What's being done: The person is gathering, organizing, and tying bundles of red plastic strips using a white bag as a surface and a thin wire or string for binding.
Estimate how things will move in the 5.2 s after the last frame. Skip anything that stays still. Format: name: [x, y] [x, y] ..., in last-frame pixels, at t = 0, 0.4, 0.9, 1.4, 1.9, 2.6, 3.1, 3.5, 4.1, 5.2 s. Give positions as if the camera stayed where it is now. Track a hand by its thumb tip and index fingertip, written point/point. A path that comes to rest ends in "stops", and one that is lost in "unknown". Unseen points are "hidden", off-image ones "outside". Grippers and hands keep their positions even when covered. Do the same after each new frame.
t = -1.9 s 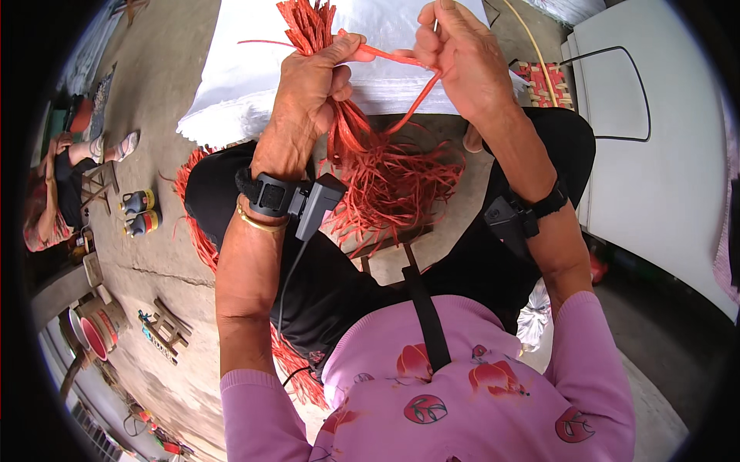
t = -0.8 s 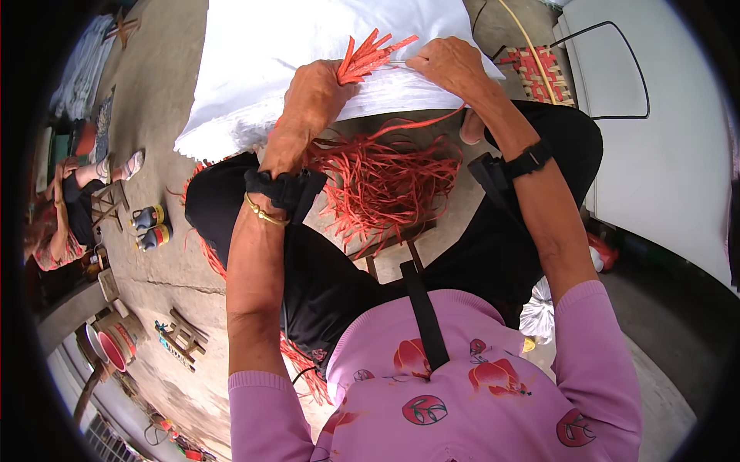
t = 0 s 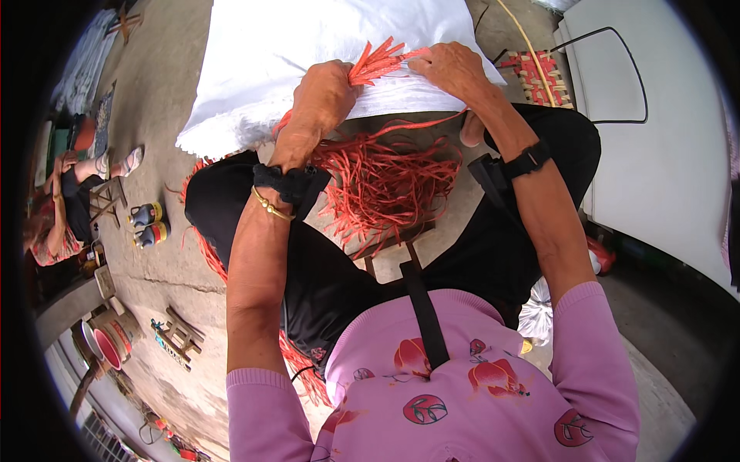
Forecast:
bundle of red plastic strips: [361, 73] [343, 48] [395, 37] [372, 11] [316, 40] [312, 43] [297, 51] [353, 48] [355, 53] [289, 61]
single red plastic strip: [430, 122] [420, 112] [434, 110] [437, 111] hidden hidden [424, 111] [435, 106] [444, 103] [387, 117]
thin metal needle: [401, 61] [392, 39] [449, 24] [425, 12] [357, 15] [360, 12] [375, 29] [405, 35] [408, 32] [341, 46]
white woven bag: [330, 32] [322, 8] outside outside outside outside outside outside outside outside
left hand: [359, 83]/[351, 76] [351, 59]/[342, 63] [399, 47]/[387, 24] [394, 19]/[386, 10] [344, 26]/[344, 41] [339, 23]/[343, 45] [336, 33]/[322, 45] [345, 53]/[355, 32] [339, 65]/[345, 46] [282, 78]/[273, 53]
right hand: [420, 62]/[433, 67] [406, 49]/[431, 48] [458, 29]/[466, 27] [438, 31]/[448, 20] [379, 43]/[381, 25] [371, 50]/[369, 33] [402, 28]/[428, 43] [417, 17]/[431, 52] [427, 32]/[448, 52] [363, 39]/[388, 49]

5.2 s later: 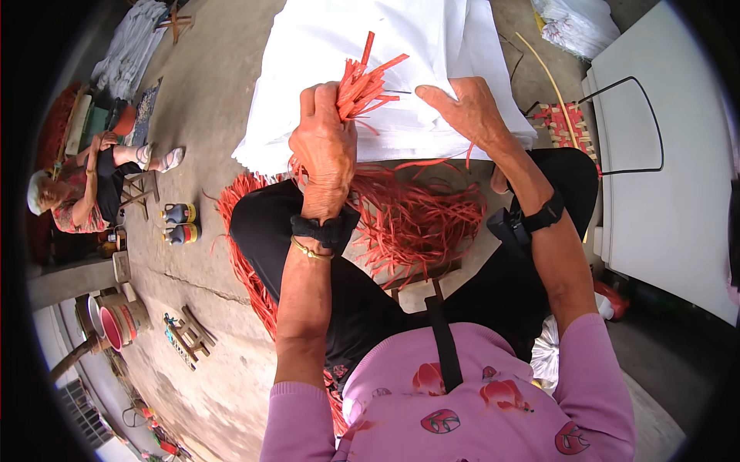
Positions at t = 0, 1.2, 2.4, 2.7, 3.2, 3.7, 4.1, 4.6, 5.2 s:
bundle of red plastic strips: [353, 99] [373, 101] [337, 97] [358, 100] [380, 113] [373, 112] [365, 108] [402, 113] [369, 102]
single red plastic strip: [434, 163] [457, 156] [429, 152] [427, 154] [411, 147] [429, 150] [430, 149] [419, 146] [418, 153]
thin metal needle: [399, 92] hidden hidden hidden hidden hidden hidden [363, 82] hidden
white woven bag: [387, 40] [412, 51] [386, 42] [396, 45] [385, 41] [383, 44] [383, 41] stops
left hand: [344, 114]/[340, 90] [352, 110]/[356, 91] [327, 107]/[323, 94] [343, 106]/[342, 96] [363, 110]/[368, 90] [350, 114]/[354, 88] [340, 109]/[345, 88] [372, 112]/[381, 92] [357, 105]/[356, 92]
right hand: [420, 89]/[439, 100] [420, 91]/[437, 107] [377, 97]/[422, 105] [373, 91]/[410, 101] [380, 83]/[374, 95] [387, 85]/[410, 104] [385, 88]/[400, 94] [387, 80]/[389, 94] [375, 77]/[395, 102]

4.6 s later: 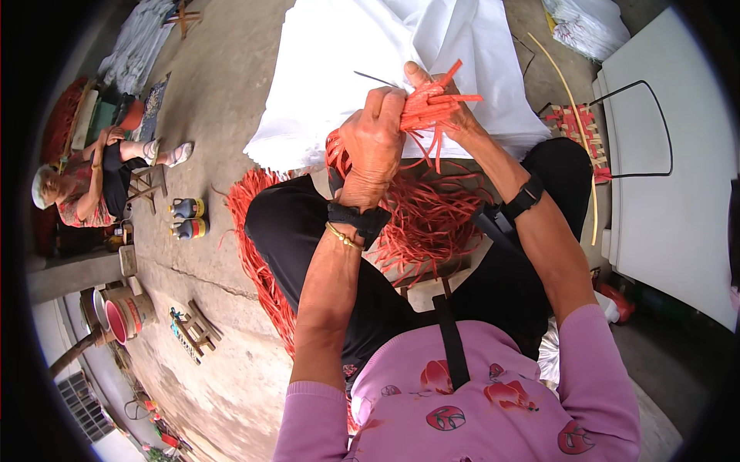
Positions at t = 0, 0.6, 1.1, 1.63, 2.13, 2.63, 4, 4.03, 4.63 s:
bundle of red plastic strips: [416, 112] [384, 101] [314, 106] [367, 96] [348, 108] [311, 127] [363, 101] [358, 102] [333, 108]
single red plastic strip: [432, 146] [432, 153] [438, 148] [454, 168] [448, 153] hidden [449, 140] [450, 139] [462, 148]
white woven bag: [399, 40] [402, 35] [413, 41] [423, 45] [403, 42] [392, 49] [398, 45] [398, 45] [408, 49]
left hand: [387, 110]/[396, 90] [372, 103]/[371, 90] [321, 102]/[318, 96] [388, 89]/[383, 81] [370, 106]/[357, 96] [336, 112]/[332, 107] [387, 101]/[378, 99] [385, 101]/[377, 100] [363, 106]/[357, 91]
right hand: [402, 79]/[403, 92] [390, 75]/[409, 101] [388, 84]/[423, 104] [371, 93]/[407, 106] [386, 80]/[419, 99] [389, 91]/[423, 105] [396, 69]/[426, 84] [399, 70]/[429, 84] [409, 80]/[447, 87]

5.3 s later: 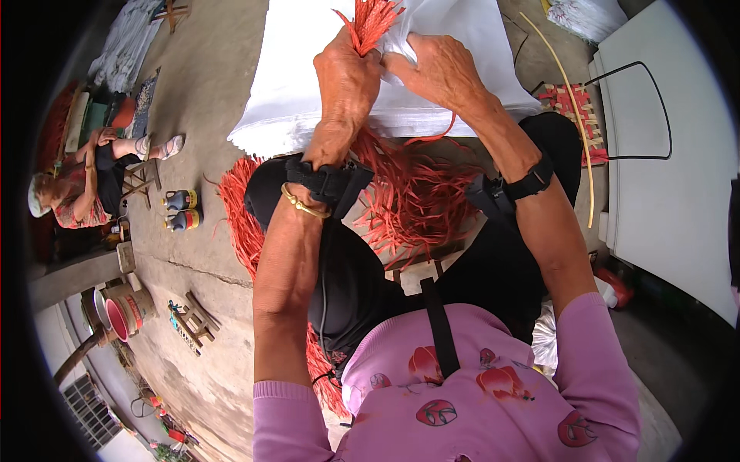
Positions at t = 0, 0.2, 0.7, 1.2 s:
bundle of red plastic strips: [367, 37] [372, 49] [348, 99] [332, 95]
single red plastic strip: [447, 128] [429, 126] [380, 45] [381, 37]
white woven bag: [405, 25] [407, 26] [393, 3] outside
left hand: [370, 51]/[366, 37] [378, 62]/[375, 40] [351, 44]/[352, 53] [312, 25]/[320, 33]
right hand: [391, 59]/[416, 58] [378, 46]/[401, 40] [372, 68]/[368, 66] [405, 75]/[410, 76]

